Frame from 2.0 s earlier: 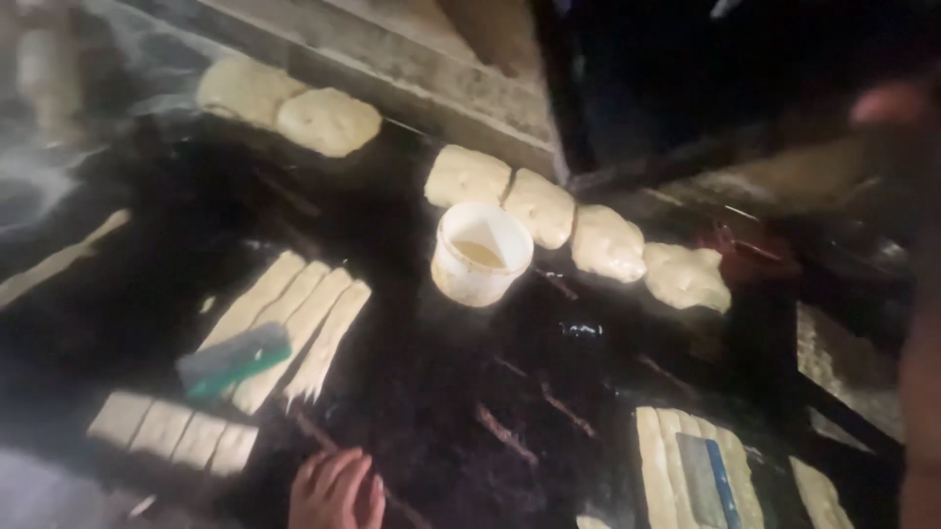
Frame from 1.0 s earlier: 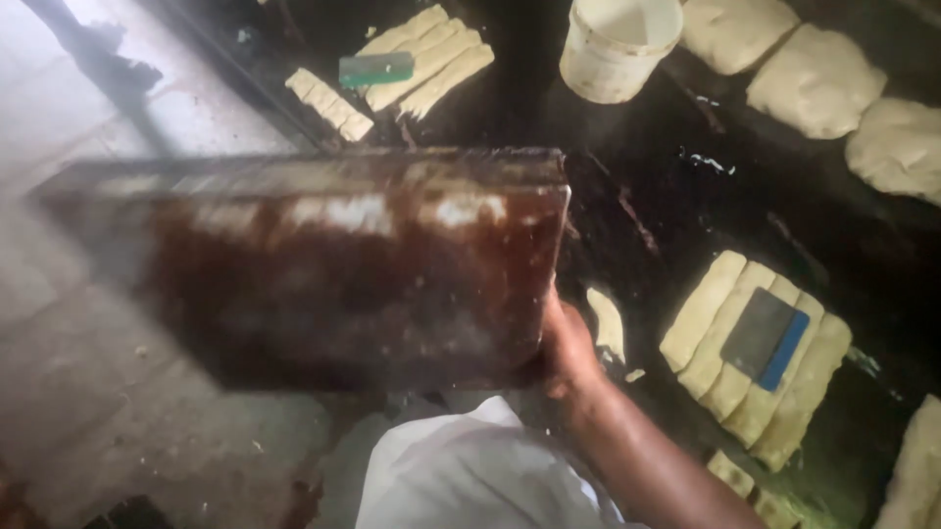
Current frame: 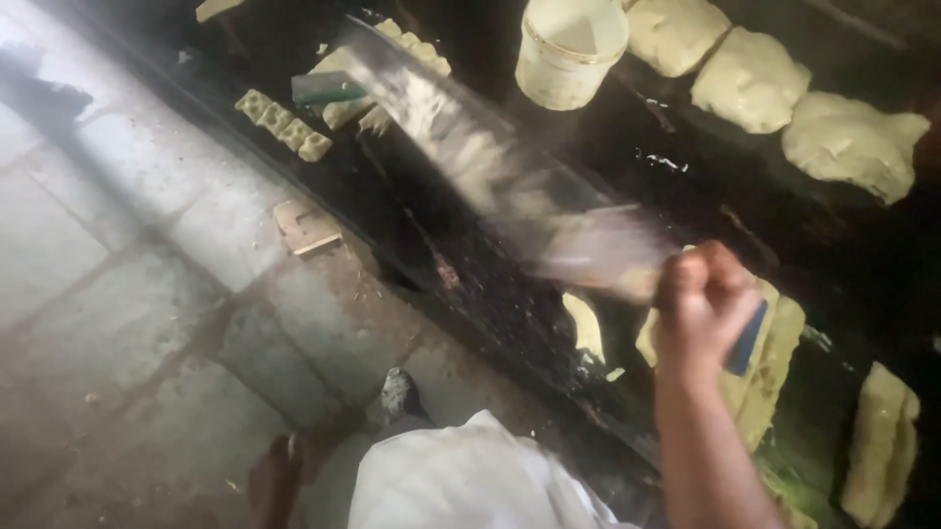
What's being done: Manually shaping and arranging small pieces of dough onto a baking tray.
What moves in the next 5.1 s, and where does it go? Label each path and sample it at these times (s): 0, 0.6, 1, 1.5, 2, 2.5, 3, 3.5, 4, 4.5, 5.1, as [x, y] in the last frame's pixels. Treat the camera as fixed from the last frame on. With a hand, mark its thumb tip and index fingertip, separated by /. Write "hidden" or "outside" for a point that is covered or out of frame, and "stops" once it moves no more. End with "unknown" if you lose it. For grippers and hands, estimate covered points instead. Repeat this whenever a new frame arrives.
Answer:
dark metal baking tray: [507, 184] [514, 210] [512, 214] [548, 256] [544, 241] stops
small dough piece: [709, 477] [709, 477] [709, 477] [709, 477] [709, 477] [870, 526] [732, 382] [731, 413] [818, 451] [866, 479] [754, 448]
left hand: [296, 439]/[288, 441] [450, 306]/[438, 273] [452, 289]/[422, 269] [499, 367]/[477, 348] [468, 356]/[452, 346] [660, 493]/[658, 461] [618, 350]/[614, 329] [640, 384]/[635, 375] [675, 419]/[678, 421] [710, 433]/[711, 424] [661, 422]/[666, 406]
right hand: [675, 252]/[672, 270] [506, 310]/[507, 305] [636, 298]/[623, 296] [647, 404]/[656, 389] outside/[784, 527] [680, 504]/[677, 487] [597, 389]/[596, 383] [671, 472]/[658, 461] [688, 422]/[700, 408] [716, 426]/[713, 410] [653, 460]/[679, 434]

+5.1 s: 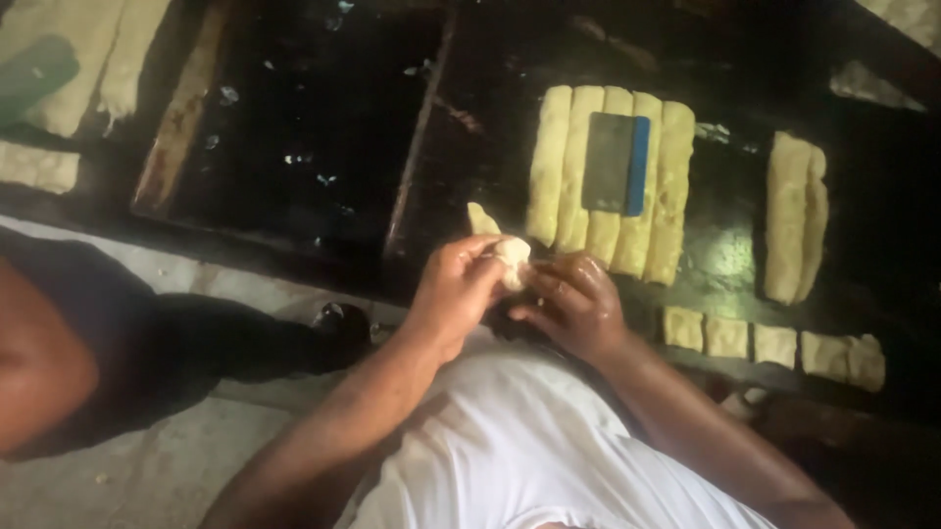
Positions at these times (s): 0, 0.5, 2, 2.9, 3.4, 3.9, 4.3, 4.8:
small dough piece: [510, 260] [481, 253] [388, 254] stops
small dough piece: [682, 328] [682, 328] [667, 344] [518, 229] [538, 246] [558, 252] [551, 270] [500, 273]
left hand: [509, 263]/[519, 245] [477, 282]/[475, 278] [489, 291]/[490, 283] [530, 240]/[523, 236] [528, 244]/[543, 243] [551, 266]/[545, 258] [547, 287]/[548, 250] [499, 279]/[502, 270]
right hand: [516, 301]/[526, 268] [496, 279]/[481, 255] [675, 355]/[686, 345] [557, 292]/[548, 281] [545, 259]/[559, 240] [565, 244]/[557, 226] [552, 258]/[564, 247] [515, 268]/[506, 244]

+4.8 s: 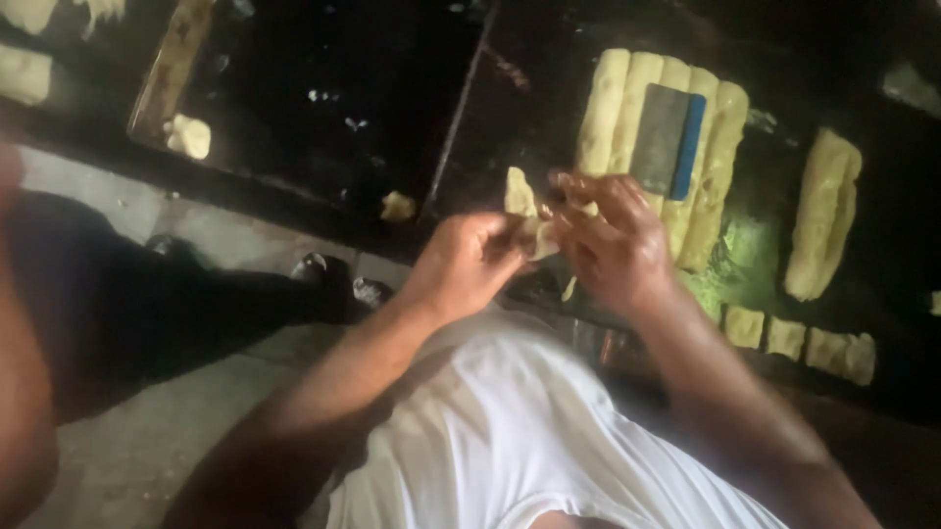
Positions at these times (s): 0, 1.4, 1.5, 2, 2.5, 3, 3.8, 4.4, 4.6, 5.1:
small dough piece: [538, 237] hidden hidden hidden [442, 180] stops
small dough piece: [744, 326] [744, 326] [744, 326] [711, 327] [546, 181] [577, 203] [629, 222] [588, 227] [568, 221] [492, 216]
left hand: [530, 242]/[531, 234] [415, 193]/[428, 182] [403, 186]/[413, 177] [508, 248]/[512, 225] [545, 196]/[535, 176] [565, 218]/[570, 195] [606, 237]/[604, 231] [572, 233]/[585, 219] [570, 232]/[578, 224] [480, 220]/[449, 163]
right hand: [549, 233]/[546, 206] [768, 283]/[761, 277] [799, 296]/[790, 285] [704, 341]/[715, 328] [536, 246]/[537, 223] [594, 217]/[593, 200] [617, 223]/[618, 216] [590, 246]/[600, 232] [566, 266]/[586, 244] [514, 219]/[507, 198]

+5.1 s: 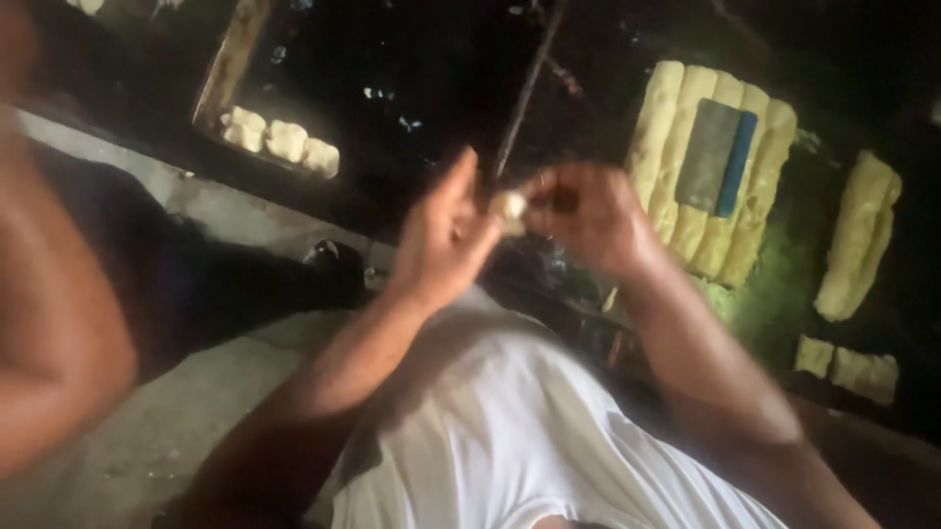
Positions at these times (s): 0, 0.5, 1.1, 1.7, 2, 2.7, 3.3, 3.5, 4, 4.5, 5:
small dough piece: [509, 209] [474, 157] [481, 148] [490, 137] stops
small dough piece: [813, 356] [813, 356] [813, 356] [648, 327] [542, 195] [591, 213] [611, 204] [616, 215] [580, 219] [551, 197] [504, 174]
left hand: [494, 213]/[467, 151] [464, 156]/[467, 152] [464, 153]/[471, 134] [582, 305]/[599, 264] [539, 211]/[532, 200] [571, 210]/[581, 195] [587, 200]/[598, 192] [596, 215]/[598, 200] [576, 219]/[583, 205] [545, 203]/[530, 210] [496, 168]/[509, 155]
right hand: [528, 214]/[523, 192] [551, 144]/[539, 128] [717, 322]/[718, 304] [659, 345]/[658, 327] [554, 237]/[561, 213] [590, 232]/[591, 219] [585, 240]/[593, 212] [608, 206]/[611, 183] [585, 225]/[596, 209] [563, 204]/[559, 177] [514, 172]/[521, 146]

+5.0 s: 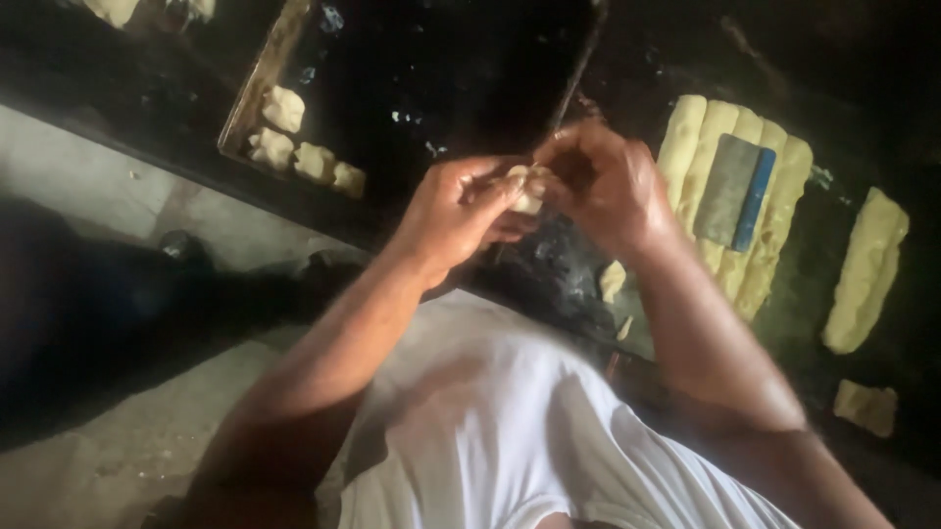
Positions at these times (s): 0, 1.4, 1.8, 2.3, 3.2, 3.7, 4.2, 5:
small dough piece: [525, 190] [592, 204] [594, 215] [586, 219] [444, 152] [529, 141] stops
small dough piece: [854, 403] [854, 403] [854, 403] [854, 403] [854, 403] [854, 403] [854, 403] [770, 385]
left hand: [517, 183]/[529, 171] [589, 203]/[589, 180] [587, 207]/[584, 191] [582, 213]/[583, 210] [445, 152]/[449, 120] [498, 150]/[498, 115] [520, 145]/[532, 128] [648, 294]/[663, 261]
right hand: [534, 187]/[543, 163] [603, 254]/[621, 244] [588, 258]/[604, 249] [590, 261]/[598, 246] [570, 244]/[572, 227] [559, 185]/[567, 155] [676, 313]/[674, 296] [773, 400]/[798, 376]

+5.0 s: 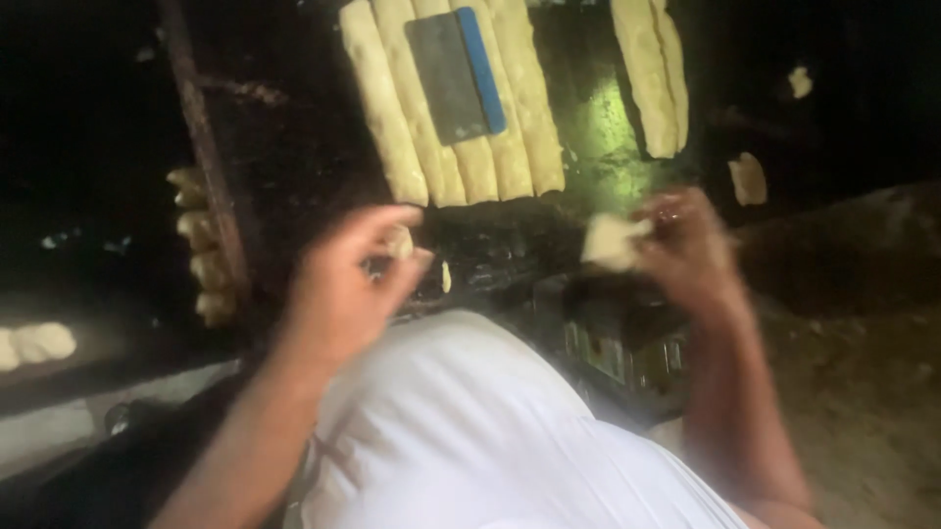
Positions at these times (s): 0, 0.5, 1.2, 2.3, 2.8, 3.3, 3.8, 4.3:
small dough piece: [613, 242] [408, 261] [409, 256] [389, 252] [392, 251] [354, 241] [262, 242] [211, 168]
left hand: [419, 257]/[416, 214] [408, 257]/[420, 237] [404, 281]/[381, 280] [390, 264]/[391, 229] [372, 263]/[370, 244] [208, 270]/[176, 233] [146, 288]/[110, 260] [213, 186]/[212, 177]
right hand: [635, 247]/[645, 210] [446, 271]/[434, 245] [434, 252]/[426, 231] [406, 256]/[398, 241] [382, 240]/[354, 220] [362, 217]/[366, 209] [264, 261]/[260, 219] [362, 199]/[345, 185]

